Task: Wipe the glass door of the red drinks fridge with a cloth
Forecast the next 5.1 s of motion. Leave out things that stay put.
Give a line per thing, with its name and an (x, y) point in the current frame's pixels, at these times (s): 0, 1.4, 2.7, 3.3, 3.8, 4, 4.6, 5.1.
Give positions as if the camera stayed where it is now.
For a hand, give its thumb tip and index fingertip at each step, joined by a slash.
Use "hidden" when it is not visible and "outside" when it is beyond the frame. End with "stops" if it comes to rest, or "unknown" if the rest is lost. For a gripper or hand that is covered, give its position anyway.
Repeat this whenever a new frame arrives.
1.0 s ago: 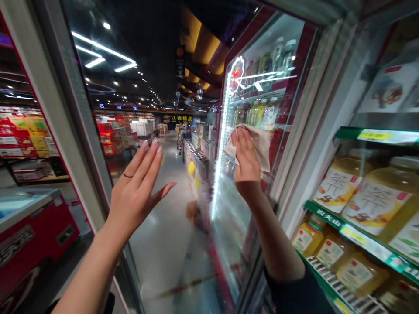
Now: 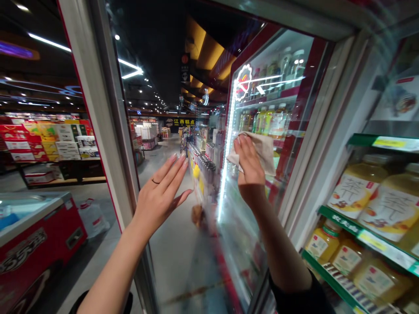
white cleaning cloth: (254, 153) (230, 159) (180, 139) (152, 165) (157, 184) (174, 179) (161, 176) (170, 173)
left hand: (190, 186)/(190, 163) (161, 186)/(155, 166) (125, 195)/(124, 172) (125, 201)/(120, 179) (131, 209)/(126, 189) (131, 213)/(128, 194) (131, 216)/(128, 196) (131, 205)/(130, 182)
right hand: (245, 167)/(236, 143) (229, 168)/(215, 148) (181, 157)/(148, 132) (166, 179)/(132, 157) (168, 195)/(139, 177) (175, 190)/(154, 172) (164, 191)/(142, 171) (174, 188)/(153, 166)

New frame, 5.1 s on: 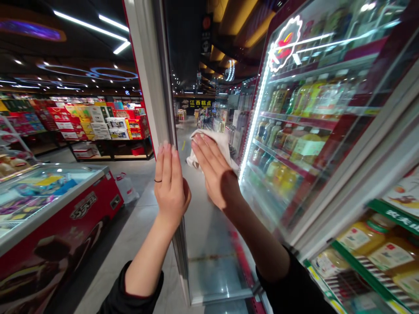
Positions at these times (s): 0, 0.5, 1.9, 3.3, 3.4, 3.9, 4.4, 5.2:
white cleaning cloth: (210, 150) (223, 159) (260, 141) (303, 144) (297, 141) (296, 142) (270, 152) (297, 148)
left hand: (174, 178)/(180, 154) (181, 178)/(192, 157) (198, 182)/(214, 166) (203, 183)/(219, 168) (204, 184)/(220, 169) (204, 184)/(222, 171) (203, 179)/(220, 169) (205, 176)/(218, 162)
right hand: (211, 165)/(198, 141) (224, 170)/(215, 147) (247, 157)/(237, 130) (288, 158)/(282, 130) (284, 157)/(276, 128) (284, 156)/(279, 130) (270, 165)/(254, 143) (284, 160)/(283, 138)

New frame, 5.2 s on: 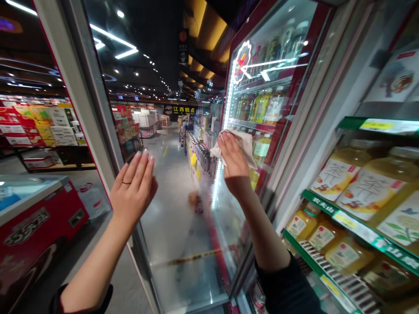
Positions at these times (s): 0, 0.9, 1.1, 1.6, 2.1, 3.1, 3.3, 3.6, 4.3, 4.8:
white cleaning cloth: (236, 148) (234, 157) (264, 143) (260, 144) (261, 142) (273, 147) (256, 148) (284, 147) (277, 146) (278, 145)
left hand: (156, 177)/(158, 161) (199, 188)/(197, 169) (207, 186)/(212, 166) (207, 185)/(214, 164) (207, 184)/(214, 162) (207, 186)/(216, 164) stops
right hand: (230, 160)/(220, 139) (237, 164)/(227, 144) (251, 155)/(243, 132) (249, 155)/(241, 133) (251, 154)/(240, 133) (263, 155)/(258, 133) (254, 159)/(243, 138) (271, 155)/(276, 131) (267, 156)/(266, 133) (267, 156)/(262, 135)

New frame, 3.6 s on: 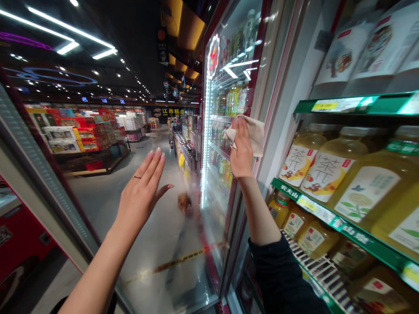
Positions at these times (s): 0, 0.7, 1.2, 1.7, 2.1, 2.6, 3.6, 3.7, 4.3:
white cleaning cloth: (246, 136) (239, 135) (239, 134) (239, 143) (244, 153) (245, 154) (235, 156) (235, 152) (217, 163)
right hand: (237, 145)/(235, 119) (233, 147)/(225, 122) (231, 146)/(222, 123) (231, 153)/(221, 132) (234, 160)/(229, 140) (237, 161)/(232, 139) (227, 165)/(219, 144) (226, 161)/(218, 139) (213, 174)/(201, 157)

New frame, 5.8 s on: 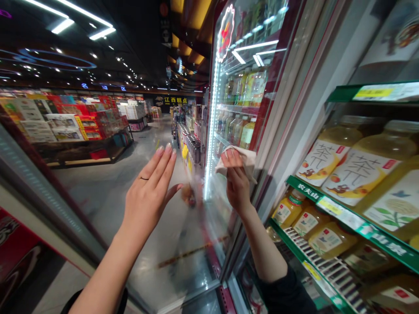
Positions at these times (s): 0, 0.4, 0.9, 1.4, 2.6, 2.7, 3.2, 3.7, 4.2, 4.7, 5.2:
white cleaning cloth: (237, 162) (230, 160) (218, 159) (206, 161) (190, 173) (200, 165) (185, 173) (176, 176) (137, 180) (115, 180) (97, 176)
left hand: (177, 180)/(177, 154) (178, 180)/(175, 154) (176, 180)/(176, 153) (179, 179)/(172, 153) (87, 197)/(80, 191) (85, 197)/(73, 192) (65, 202)/(42, 191) (66, 204)/(43, 194) (66, 206)/(42, 194) (66, 205)/(30, 192) (66, 208)/(33, 194)
right hand: (234, 174)/(220, 156) (223, 172)/(210, 153) (210, 171)/(196, 152) (201, 172)/(185, 152) (186, 180)/(169, 162) (195, 176)/(179, 155) (179, 181)/(163, 163) (169, 183)/(154, 168) (139, 189)/(106, 171) (126, 190)/(83, 172) (110, 186)/(62, 166)

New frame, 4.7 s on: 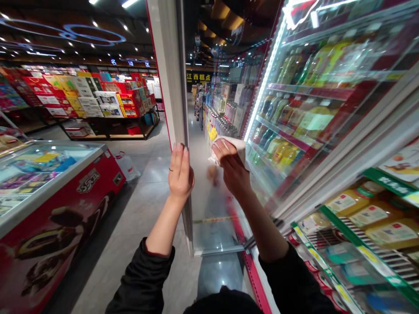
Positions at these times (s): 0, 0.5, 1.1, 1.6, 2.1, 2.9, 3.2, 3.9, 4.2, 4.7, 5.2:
white cleaning cloth: (228, 151) (217, 146) (223, 148) (220, 155) (217, 162) (206, 167) (219, 164) (208, 162) (221, 168) (233, 167) (252, 168)
left hand: (185, 166)/(186, 152) (186, 168)/(187, 154) (187, 168)/(187, 155) (185, 167)/(187, 154) (186, 172)/(187, 161) (187, 179)/(187, 170) (187, 179)/(188, 170) (187, 179)/(188, 171) (186, 179)/(189, 170) (186, 180)/(189, 168) (201, 190)/(212, 185)
right hand: (227, 160)/(216, 142) (217, 156)/(203, 136) (220, 156)/(203, 139) (217, 163)/(203, 148) (218, 170)/(203, 156) (211, 175)/(198, 163) (217, 173)/(208, 160) (209, 172)/(196, 157) (219, 175)/(209, 162) (229, 175)/(220, 160) (242, 176)/(239, 163)

